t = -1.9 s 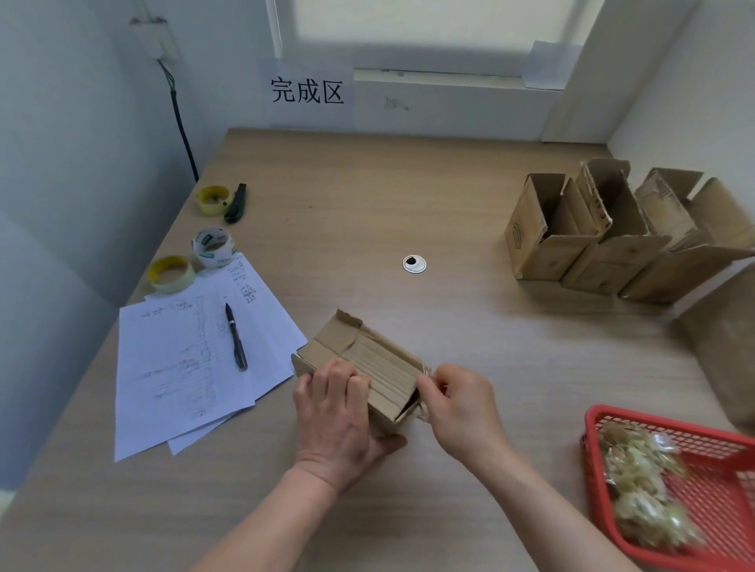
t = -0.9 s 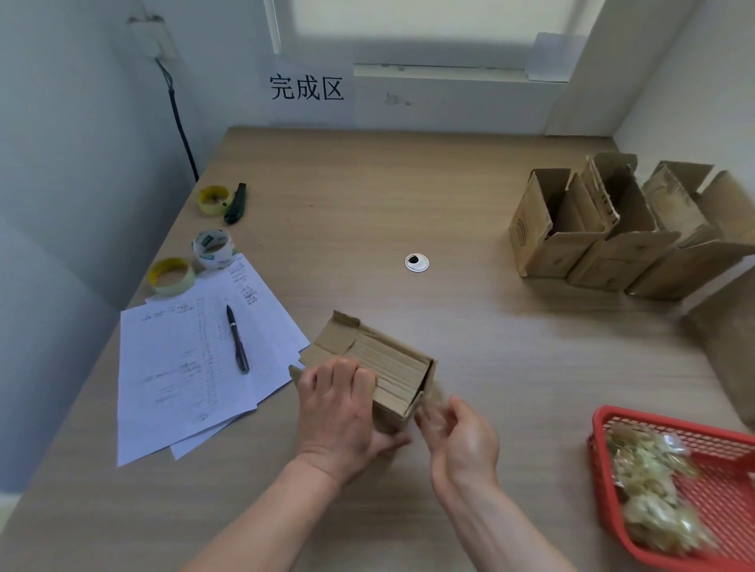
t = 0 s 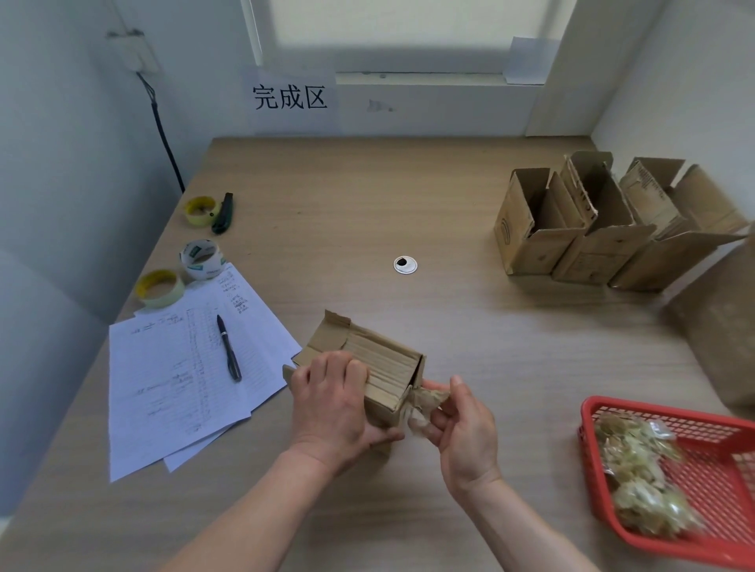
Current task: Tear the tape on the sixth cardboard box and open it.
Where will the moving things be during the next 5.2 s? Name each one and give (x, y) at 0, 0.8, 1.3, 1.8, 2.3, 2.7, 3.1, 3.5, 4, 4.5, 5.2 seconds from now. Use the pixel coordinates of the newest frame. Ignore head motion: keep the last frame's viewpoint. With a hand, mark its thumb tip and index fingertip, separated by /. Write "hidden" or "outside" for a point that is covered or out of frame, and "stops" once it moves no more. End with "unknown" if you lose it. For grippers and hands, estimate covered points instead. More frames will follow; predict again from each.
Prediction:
small cardboard box with white shipping label: (361, 372) (401, 376) (422, 392) (420, 403) (430, 401) (438, 398) (442, 400) (445, 404) (441, 402) (429, 409) (427, 418)
crumpled strip of clear packing tape: (425, 403) (420, 363) (432, 382) (432, 389) (449, 378) (453, 355) (457, 360) (465, 358) hidden hidden hidden
left hand: (406, 446)/(358, 388) (415, 402)/(408, 311) (446, 417)/(411, 359) (439, 435)/(398, 374) (449, 436)/(405, 374) (445, 434)/(404, 374) (450, 433)/(410, 372) (454, 440)/(425, 372) (449, 447)/(422, 375) (442, 433)/(413, 375) (435, 438)/(407, 388)
right hand: (450, 377)/(418, 383) (429, 352)/(414, 351) (435, 362)/(433, 360) (456, 332)/(453, 371) (453, 355)/(464, 380) (455, 329)/(462, 349) (443, 349)/(459, 288) (441, 355)/(450, 360) (445, 354)/(448, 363) (439, 345)/(440, 359) (418, 361)/(423, 362)

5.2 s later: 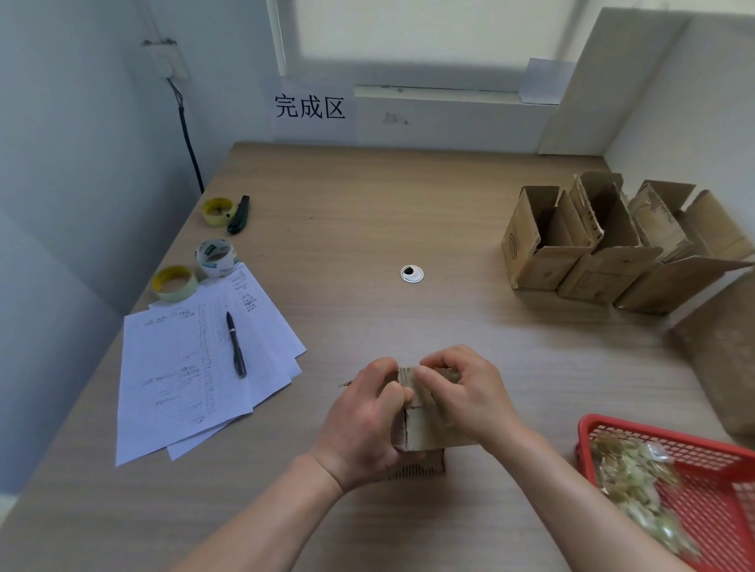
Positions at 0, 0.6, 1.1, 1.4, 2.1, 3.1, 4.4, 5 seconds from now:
small cardboard box with white shipping label: (422, 422) (420, 420) (414, 438) (403, 446) (398, 456) (413, 454) (406, 453) (410, 459)
crumpled strip of clear packing tape: hidden (451, 405) (434, 410) (425, 409) (420, 416) (445, 399) (466, 411) (471, 415)
left hand: (429, 443)/(405, 392) (430, 445)/(391, 397) (411, 469)/(375, 410) (396, 483)/(363, 429) (385, 485)/(354, 438) (401, 478)/(370, 437) (379, 471)/(361, 426) (377, 479)/(365, 430)
right hand: (417, 367)/(421, 368) (466, 360)/(457, 374) (440, 397)/(449, 415) (412, 417)/(431, 410) (403, 418)/(427, 422) (439, 403)/(453, 411) (482, 390)/(462, 413) (490, 434)/(478, 448)

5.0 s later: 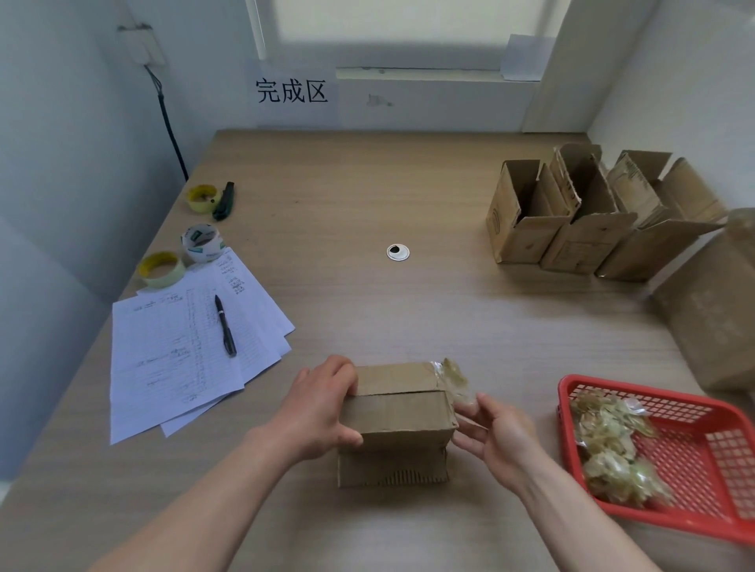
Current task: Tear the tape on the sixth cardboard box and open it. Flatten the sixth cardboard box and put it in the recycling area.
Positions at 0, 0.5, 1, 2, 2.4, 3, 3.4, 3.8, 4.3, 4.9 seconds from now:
small cardboard box with white shipping label: (395, 420) (404, 421) (406, 423) (412, 422) (416, 424) (424, 413) (488, 397) (502, 397) (502, 399) (503, 406)
crumpled strip of clear packing tape: (454, 379) (448, 359) (459, 378) (453, 369) (454, 371) (473, 399) (603, 391) (594, 434) (597, 447) hidden
left hand: (364, 440)/(351, 395) (383, 432)/(387, 391) (388, 428)/(396, 393) (393, 429)/(398, 396) (394, 429)/(400, 397) (401, 416)/(406, 388) (466, 396)/(476, 373) (472, 398)/(487, 376) (476, 397)/(489, 374) (473, 404)/(486, 380)
right hand: (473, 396)/(462, 409) (461, 341)/(467, 335) (480, 374)/(455, 366) (442, 345)/(459, 359) (445, 368)/(453, 380) (471, 387)/(472, 394) (600, 373)/(617, 383) (578, 435)/(595, 434) (598, 465)/(590, 425) (603, 460)/(610, 433)

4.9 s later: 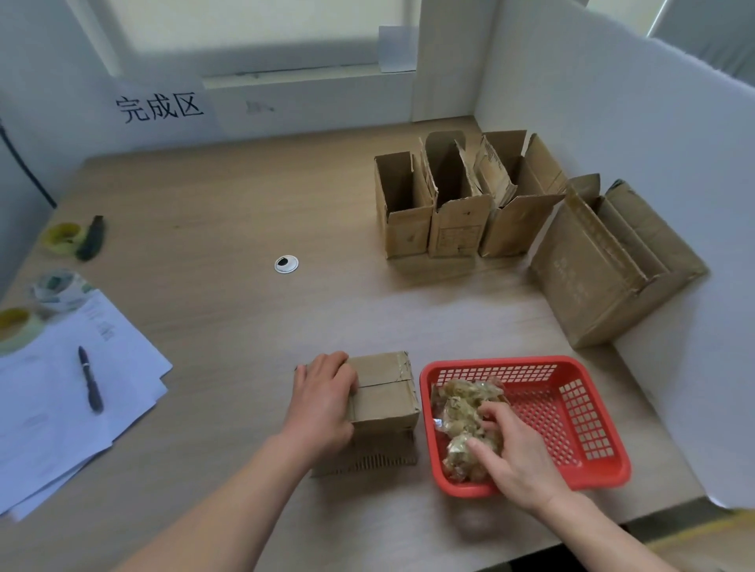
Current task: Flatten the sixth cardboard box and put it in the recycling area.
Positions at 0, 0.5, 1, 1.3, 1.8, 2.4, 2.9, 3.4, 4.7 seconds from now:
small cardboard box with white shipping label: (370, 410) (363, 411) (344, 428) (311, 446) (267, 459) (249, 453) (242, 369) (255, 467) (260, 462)
left hand: (342, 415)/(351, 388) (339, 422)/(345, 392) (323, 440)/(324, 409) (293, 457)/(292, 420) (202, 437)/(204, 461) (238, 457)/(180, 396) (151, 431)/(200, 369) (206, 536)/(209, 514) (254, 465)/(238, 429)
right hand: (469, 442)/(474, 415) (447, 434)/(446, 388) (466, 404)/(460, 375) (478, 400)/(480, 389) (333, 416)/(336, 450) (249, 459)/(280, 370) (328, 329)/(317, 321) (312, 466)/(327, 451) (277, 445)/(306, 402)

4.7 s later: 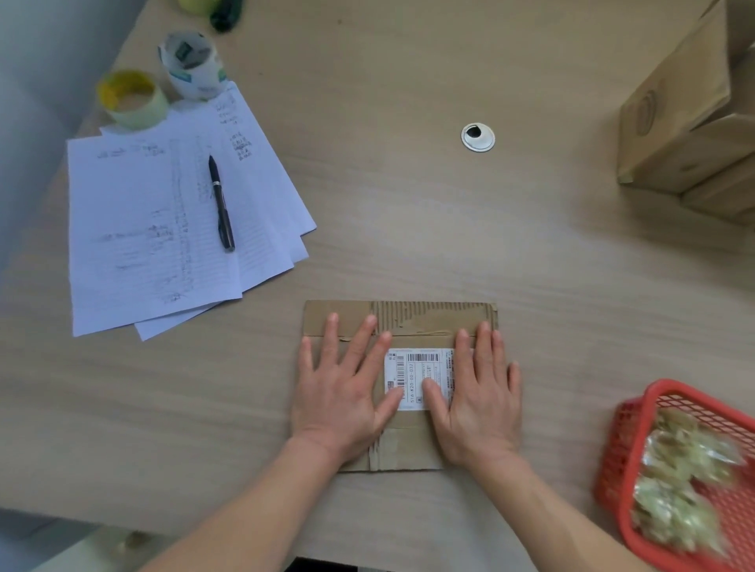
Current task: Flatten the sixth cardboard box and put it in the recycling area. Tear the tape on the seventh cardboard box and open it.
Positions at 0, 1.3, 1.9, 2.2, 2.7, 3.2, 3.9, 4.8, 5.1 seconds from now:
small cardboard box with white shipping label: (401, 384) (363, 494) outside outside hidden hidden hidden hidden hidden
left hand: (397, 388)/(380, 335) (274, 510)/(257, 494) outside unknown
right hand: (429, 378)/(464, 336) (424, 441)/(443, 390) outside outside outside unknown

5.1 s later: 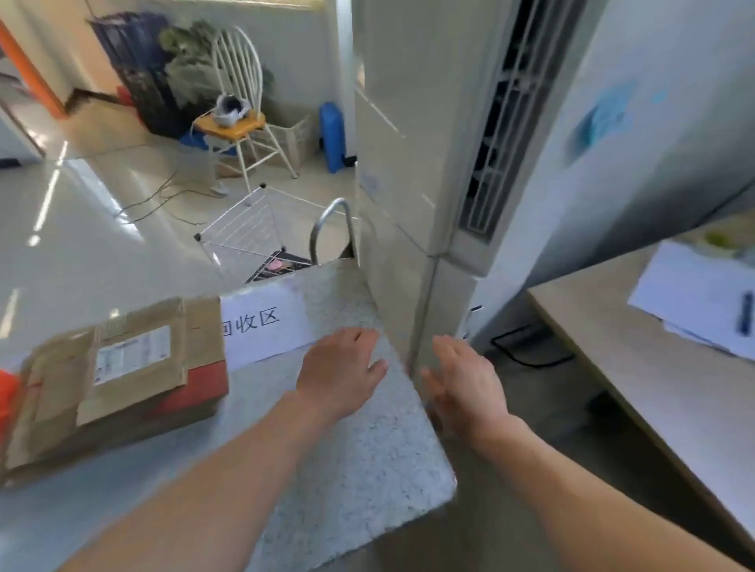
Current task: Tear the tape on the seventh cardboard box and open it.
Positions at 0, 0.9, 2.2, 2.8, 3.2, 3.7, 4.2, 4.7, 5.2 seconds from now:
left hand: (385, 355)/(376, 330) outside outside outside outside outside outside outside outside
right hand: (426, 371)/(435, 349) outside outside outside outside outside outside outside outside

